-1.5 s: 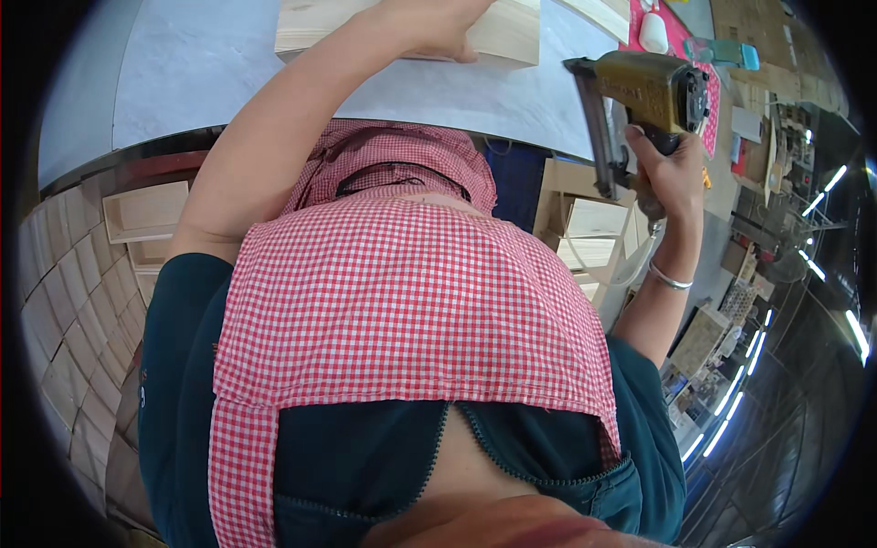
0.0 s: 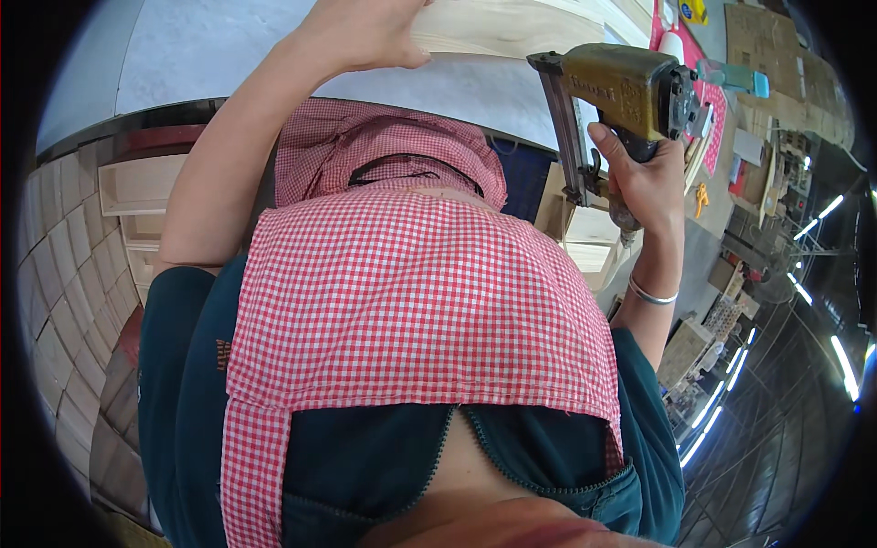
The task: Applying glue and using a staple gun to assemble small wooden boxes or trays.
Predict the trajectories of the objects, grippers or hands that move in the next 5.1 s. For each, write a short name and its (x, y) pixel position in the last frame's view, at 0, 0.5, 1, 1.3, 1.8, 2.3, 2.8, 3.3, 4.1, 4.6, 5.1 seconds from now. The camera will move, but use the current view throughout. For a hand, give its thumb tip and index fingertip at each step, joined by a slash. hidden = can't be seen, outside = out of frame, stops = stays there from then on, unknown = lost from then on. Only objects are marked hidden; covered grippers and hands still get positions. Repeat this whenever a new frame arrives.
pneumatic staple gun: (617, 110) (609, 104) (522, 83) (504, 74) (507, 76) (613, 120) (578, 151) (571, 142) (569, 136) (573, 148) (551, 154)
wooden box with bottom panel: (486, 25) (486, 26) (453, 12) (453, 7) (417, 8) (397, 8) (445, 41) (446, 48) (458, 55) (456, 54) (451, 57)
left hand: (422, 58)/(416, 18) (419, 64)/(414, 21) (385, 72)/(382, 33) (389, 67)/(391, 21) (352, 87)/(330, 1) (361, 11)/(365, 1) outside outside outside outside outside
right hand: (593, 133)/(603, 140) (587, 130)/(601, 138) (511, 123)/(529, 110) (497, 119)/(518, 108) (499, 126)/(514, 114) (591, 154)/(602, 148) (560, 182)/(576, 172) (546, 179)/(564, 166) (553, 176)/(570, 157) (553, 185)/(569, 164) (532, 195)/(552, 169)

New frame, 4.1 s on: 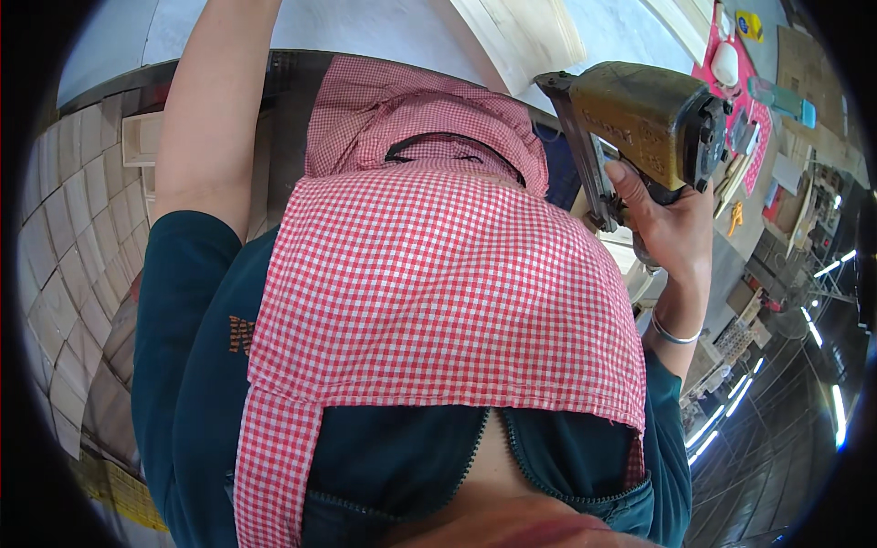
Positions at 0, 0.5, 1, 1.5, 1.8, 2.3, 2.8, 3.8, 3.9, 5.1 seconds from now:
pneumatic staple gun: (634, 130) (636, 141) (617, 144) (616, 143) (631, 150) (695, 138) stops
wooden box with bottom panel: (514, 30) (513, 28) (507, 30) (511, 29) (511, 29) (514, 16) outside outside outside outside
left hand: outside outside outside outside outside (481, 60)/outside (543, 30)/outside (537, 34)/outside (536, 33)/outside (325, 14)/outside
right hand: (606, 169)/(625, 153) (605, 179)/(623, 160) (582, 186)/(605, 162) (582, 185)/(607, 163) (603, 187)/(622, 173) (689, 161)/(708, 153) (680, 106)/(694, 104) (591, 50)/(604, 44) (591, 50)/(605, 44) (585, 54)/(597, 38)

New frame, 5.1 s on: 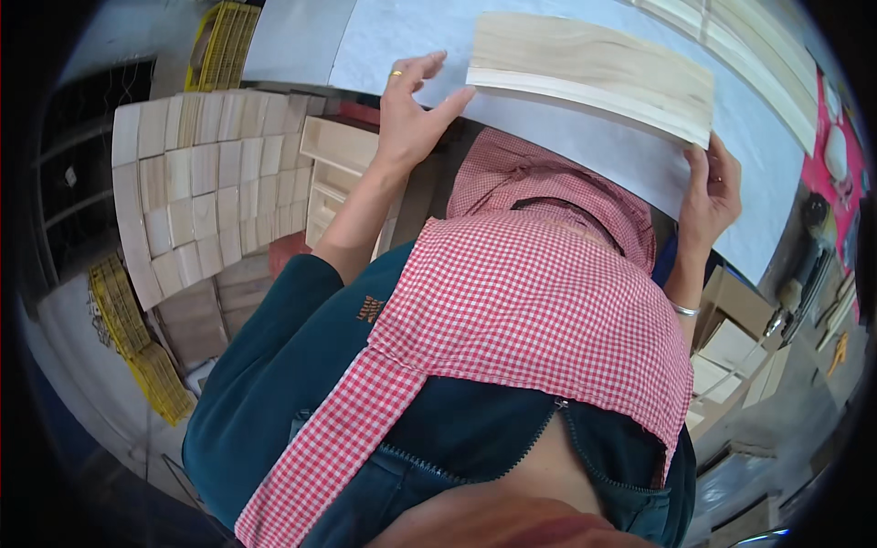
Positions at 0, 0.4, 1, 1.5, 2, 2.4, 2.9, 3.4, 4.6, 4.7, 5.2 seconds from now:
pneumatic staple gun: (806, 247) (806, 247) (806, 247) (806, 247) (810, 241) (816, 236) (804, 248) (796, 235) (776, 212) stops
wooden box with bottom panel: (593, 75) (597, 78) (610, 77) (618, 80) (617, 70) (616, 74) (607, 72) (619, 82) (654, 95) stops
left hand: (477, 90)/(448, 43) (482, 90)/(477, 72) (474, 81)/(471, 60) (478, 82)/(465, 49) (662, 127)/(668, 68) (667, 131)/(666, 80) (670, 139)/(663, 91) (683, 151)/(679, 103) (598, 122)/(590, 72) stops
right hand: (694, 149)/(706, 132) (700, 152)/(712, 136) (697, 156)/(710, 140) (698, 162)/(719, 145) (794, 265)/(814, 275) (803, 251)/(818, 260) (792, 257)/(793, 280) (770, 251)/(772, 275) (752, 230)/(754, 254) (749, 228)/(751, 252) unknown

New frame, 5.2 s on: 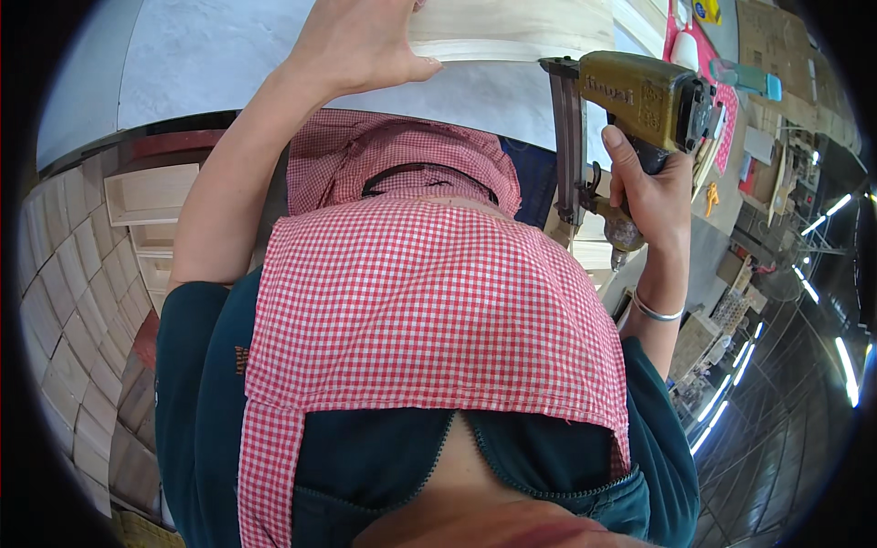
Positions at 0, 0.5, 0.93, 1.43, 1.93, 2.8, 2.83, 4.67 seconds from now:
pneumatic staple gun: (629, 108) (629, 105) (532, 96) (518, 81) (511, 36) (662, 81) (669, 87) hidden
wooden box with bottom panel: (486, 27) (479, 26) (450, 16) (462, 6) outside (455, 21) (450, 22) (186, 260)
left hand: (425, 63)/(411, 15) (420, 68)/(405, 18) (368, 82)/(356, 10) (387, 80)/(386, 10) (396, 74)/outside (386, 67)/outside (383, 64)/outside (191, 245)/(197, 243)

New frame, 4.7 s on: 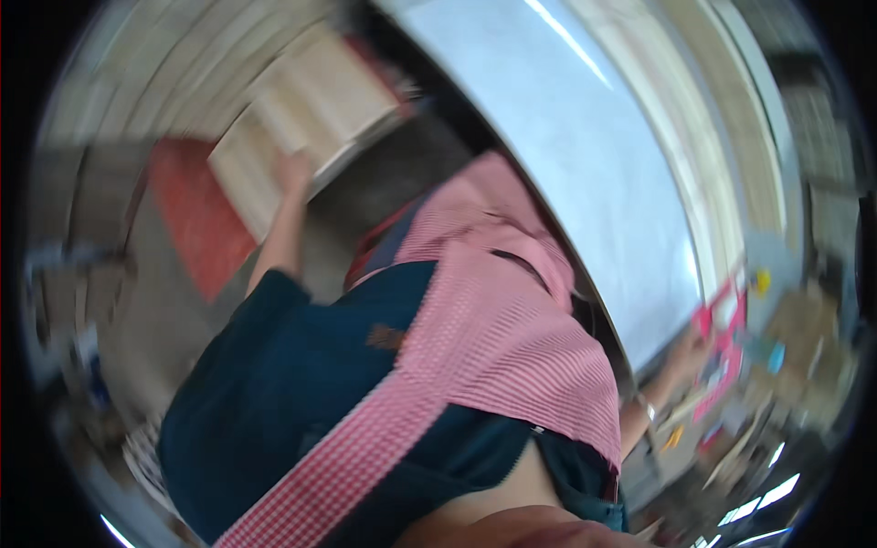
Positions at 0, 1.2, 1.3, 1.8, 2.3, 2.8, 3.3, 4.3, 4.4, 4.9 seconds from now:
folding wooden box frame: hidden (674, 160) (684, 161) (649, 197) (649, 210) (650, 210) (653, 212) (634, 175) (632, 179) (671, 206)
left hand: (300, 149)/(302, 155) outside (564, 6)/(569, 6) (609, 130)/(623, 111) (625, 148)/(624, 137) (585, 186)/(617, 131) (586, 188)/(614, 132) (570, 141)/(608, 102) (576, 142)/(614, 102) (615, 185)/(631, 136)
right hand: (698, 329)/(704, 326) (701, 289)/(711, 286) (700, 293)/(711, 290) (634, 243)/(643, 239) (622, 217)/(640, 223) (622, 215)/(640, 222) (595, 182)/(611, 177) (636, 276)/(657, 278) (630, 335)/(642, 337) (659, 363)/(665, 376)

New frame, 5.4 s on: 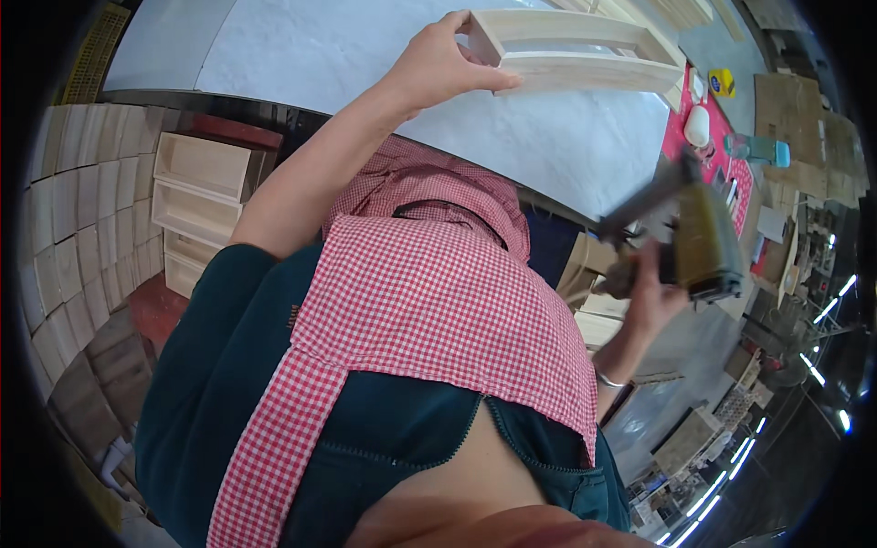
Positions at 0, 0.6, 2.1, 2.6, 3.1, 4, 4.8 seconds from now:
pneumatic staple gun: (688, 240) (584, 179) (572, 181) (619, 173) (813, 83) (800, 60) (801, 120)
folding wooden box frame: (575, 52) (568, 62) (564, 49) (562, 30) outside (610, 11) outside
left hand: (512, 88)/(488, 28) (501, 93)/(479, 37) (507, 71)/(492, 61) (498, 17)/(480, 16) (631, 8)/outside (645, 36)/outside (620, 22)/outside
right hand: (653, 237)/(658, 242) (532, 207)/(547, 186) (519, 214)/(557, 190) (580, 210)/(610, 179) (801, 129)/(812, 118) (797, 83)/(788, 88) (779, 149)/(786, 133)

